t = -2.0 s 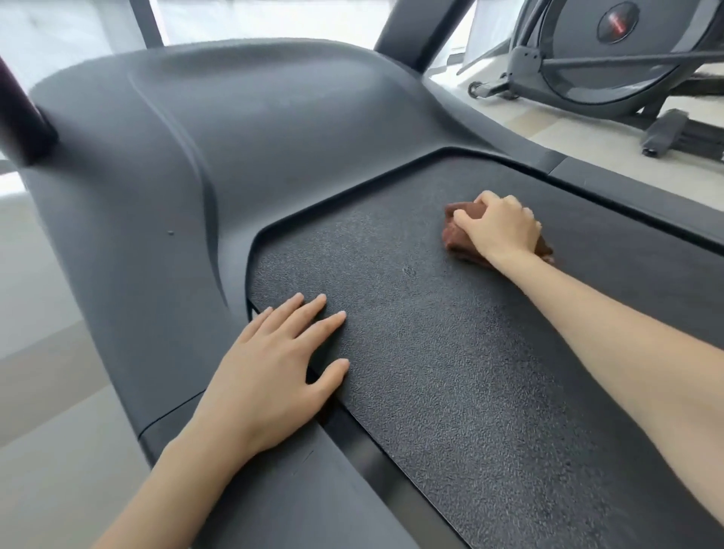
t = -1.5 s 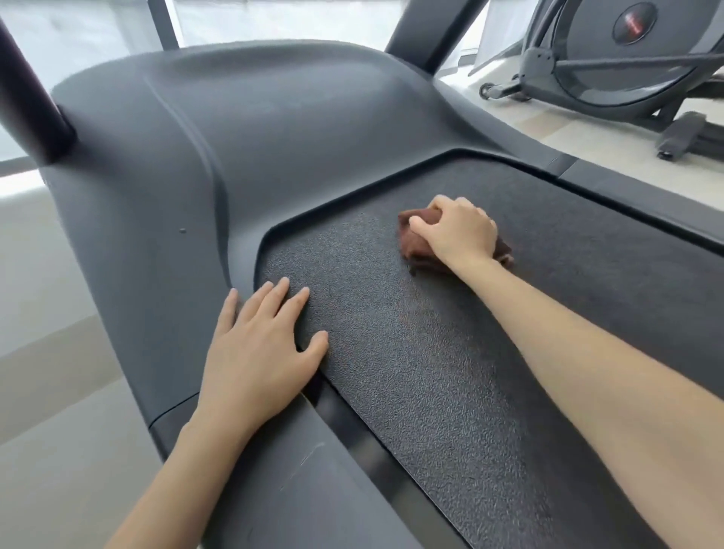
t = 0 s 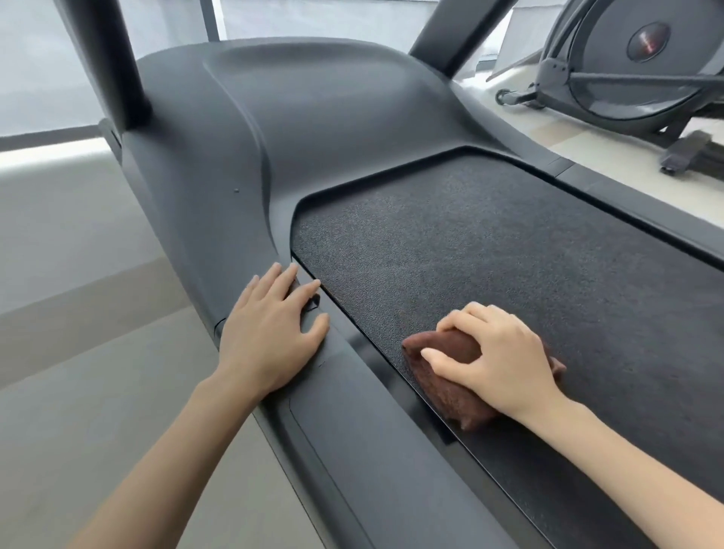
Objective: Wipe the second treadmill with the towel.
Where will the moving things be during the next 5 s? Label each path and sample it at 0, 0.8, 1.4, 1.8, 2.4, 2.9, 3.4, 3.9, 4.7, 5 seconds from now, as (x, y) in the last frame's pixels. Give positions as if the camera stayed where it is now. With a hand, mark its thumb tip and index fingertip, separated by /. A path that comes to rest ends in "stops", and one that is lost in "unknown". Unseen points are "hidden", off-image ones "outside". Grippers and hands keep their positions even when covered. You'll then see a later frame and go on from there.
brown towel: (469, 376) (362, 211) (498, 405) (547, 439) (515, 366) (480, 436) outside hidden hidden hidden
left hand: (325, 305)/(323, 267) (305, 275)/(304, 242) (317, 300)/(316, 267) (450, 408)/(433, 328) (469, 435)/(447, 362) (363, 512)/(356, 447) outside unknown
right hand: (426, 352)/(440, 343) (331, 191)/(349, 188) (463, 380)/(474, 365) (507, 403)/(519, 393) (480, 335)/(498, 330) (429, 411)/(438, 390) outside unknown

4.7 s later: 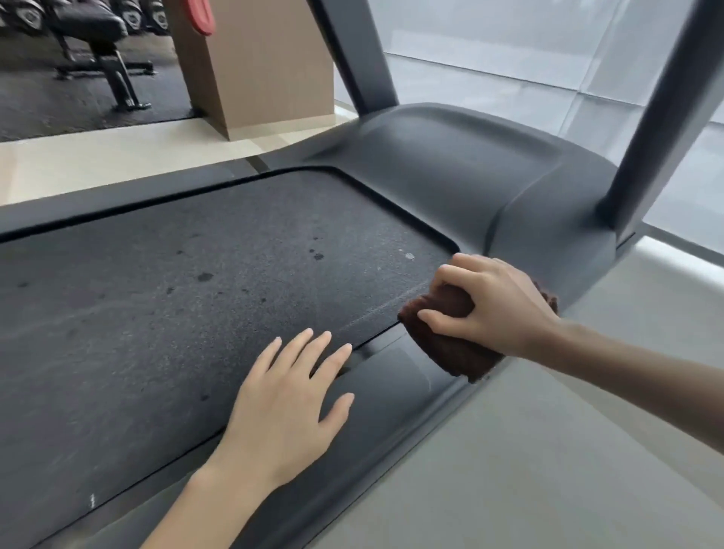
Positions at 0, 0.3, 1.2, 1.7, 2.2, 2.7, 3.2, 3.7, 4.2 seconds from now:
brown towel: (464, 326) (409, 320) (398, 294) (400, 301) (381, 225) (388, 281) (354, 249) (323, 254) (328, 277)
left hand: (344, 393)/(338, 358) (326, 377)/(316, 330) (356, 327)/(336, 301) (358, 336)/(334, 305) (352, 340)/(338, 312) (354, 344)/(339, 313) (349, 334)/(328, 309) (346, 337)/(314, 316) (278, 320)/(258, 297)
right hand: (419, 315)/(440, 302) (373, 313)/(391, 301) (370, 288)/(387, 281) (367, 300)/(389, 284) (357, 213)/(372, 210) (358, 274)/(371, 268) (329, 241)/(346, 236) (299, 250)/(314, 242) (298, 275)/(316, 265)

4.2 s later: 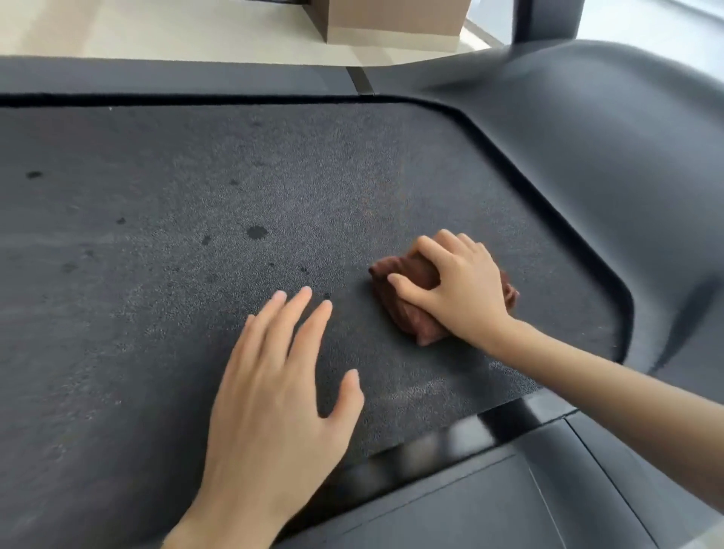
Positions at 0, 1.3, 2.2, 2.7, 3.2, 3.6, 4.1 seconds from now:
brown towel: (430, 294) (326, 213) (278, 214) (201, 362) (192, 327) (168, 382) (143, 351)
left hand: (352, 374)/(328, 309) (143, 400)/(143, 344) (99, 406)/(110, 346) (71, 415)/(69, 359) (67, 410)/(67, 355) (69, 414)/(67, 358) outside
right hand: (389, 279)/(415, 267) (287, 187)/(315, 185) (231, 188)/(262, 179) (126, 360)/(173, 326) (117, 318)/(161, 288) (81, 395)/(131, 354) (39, 367)/(88, 320)

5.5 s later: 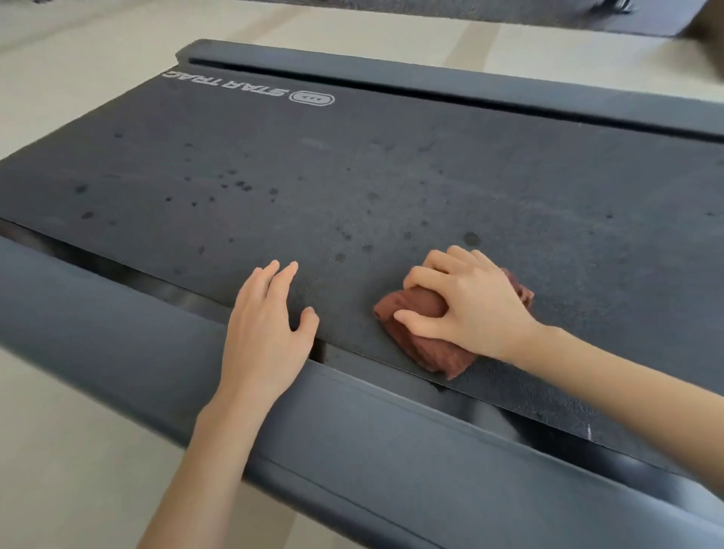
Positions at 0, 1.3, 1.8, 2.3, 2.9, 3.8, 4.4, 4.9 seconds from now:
brown towel: (441, 323) (345, 322) (474, 282) (323, 233) (329, 277) (284, 303) (205, 239) (343, 289)
left hand: (306, 305)/(292, 258) (228, 294)/(216, 261) (246, 306)/(222, 272) (241, 300)/(229, 262) (218, 302)/(213, 280) (148, 293)/(155, 273) (135, 291)/(139, 273) (152, 293)/(148, 263)
right hand: (394, 310)/(410, 292) (300, 306)/(324, 293) (433, 272)/(446, 263) (285, 230)/(298, 215) (284, 270)/(307, 261) (236, 303)/(262, 291) (152, 233)/(169, 219) (293, 286)/(314, 279)

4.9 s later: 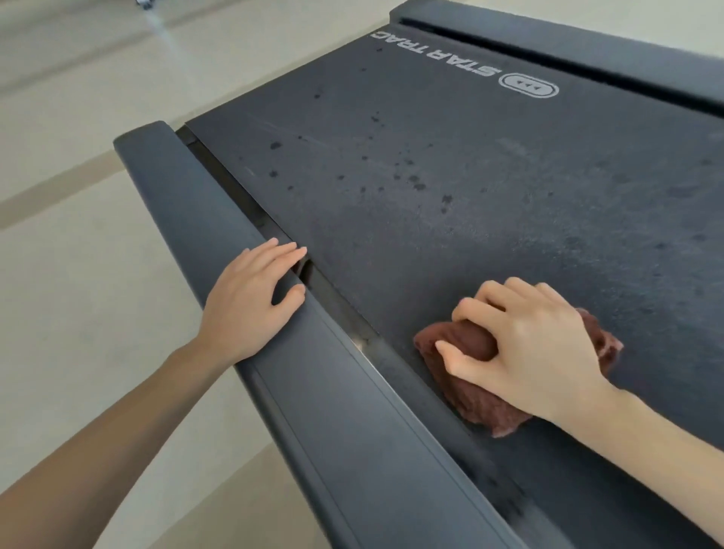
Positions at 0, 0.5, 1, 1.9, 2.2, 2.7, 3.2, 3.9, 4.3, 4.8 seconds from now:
brown towel: (500, 368) (390, 216) (470, 291) (282, 233) (284, 219) (238, 161) (198, 188) (219, 169) (277, 241) (295, 188)
left hand: (299, 280)/(305, 246) (303, 279)/(317, 237) (313, 265)/(331, 236) (217, 202)/(222, 164) (182, 207)/(198, 184) (178, 208)/(195, 187) (146, 184)/(162, 163) (146, 171)/(143, 148) (202, 182)/(220, 159) (207, 174)/(209, 151)
right hand: (442, 340)/(465, 333) (350, 198)/(369, 187) (431, 269)/(451, 267) (261, 208)/(288, 213) (259, 209)/(278, 202) (201, 148)/(220, 145) (179, 173)/(198, 174) (183, 155)/(204, 149) (262, 220)/(284, 221) (261, 176)/(283, 168)

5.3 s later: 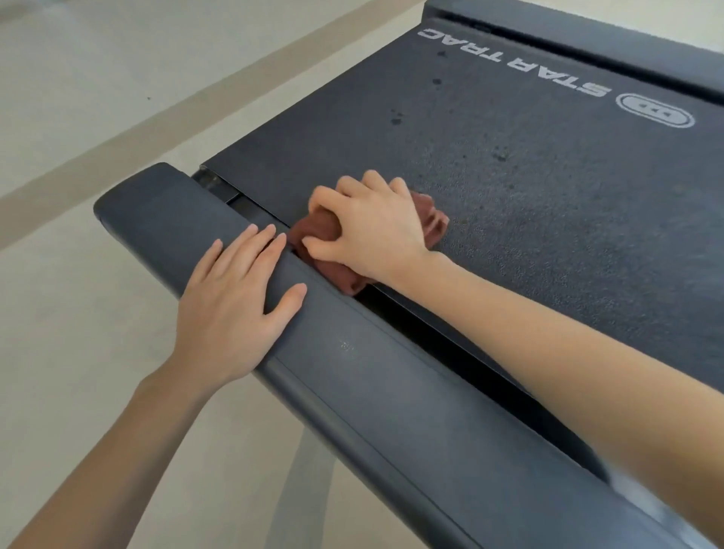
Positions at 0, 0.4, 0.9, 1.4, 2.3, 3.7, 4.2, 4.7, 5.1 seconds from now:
brown towel: (360, 241) (451, 318) (510, 293) (399, 181) (293, 140) (269, 160) (602, 355) (638, 340) (474, 203)
left hand: (304, 280)/(283, 233) (299, 279)/(280, 229) (376, 288)/(351, 223) (336, 265)/(334, 224) (271, 244)/(274, 221) (243, 245)/(243, 214) (264, 254)/(279, 229) (475, 314)/(465, 265) (460, 312)/(462, 270)
right hand: (304, 235)/(319, 209) (400, 313)/(407, 292) (466, 277)/(474, 264) (358, 165)/(370, 156) (246, 123)/(266, 118) (226, 148)/(237, 136) (559, 333)/(554, 319) (585, 324)/(581, 308) (440, 191)/(446, 177)

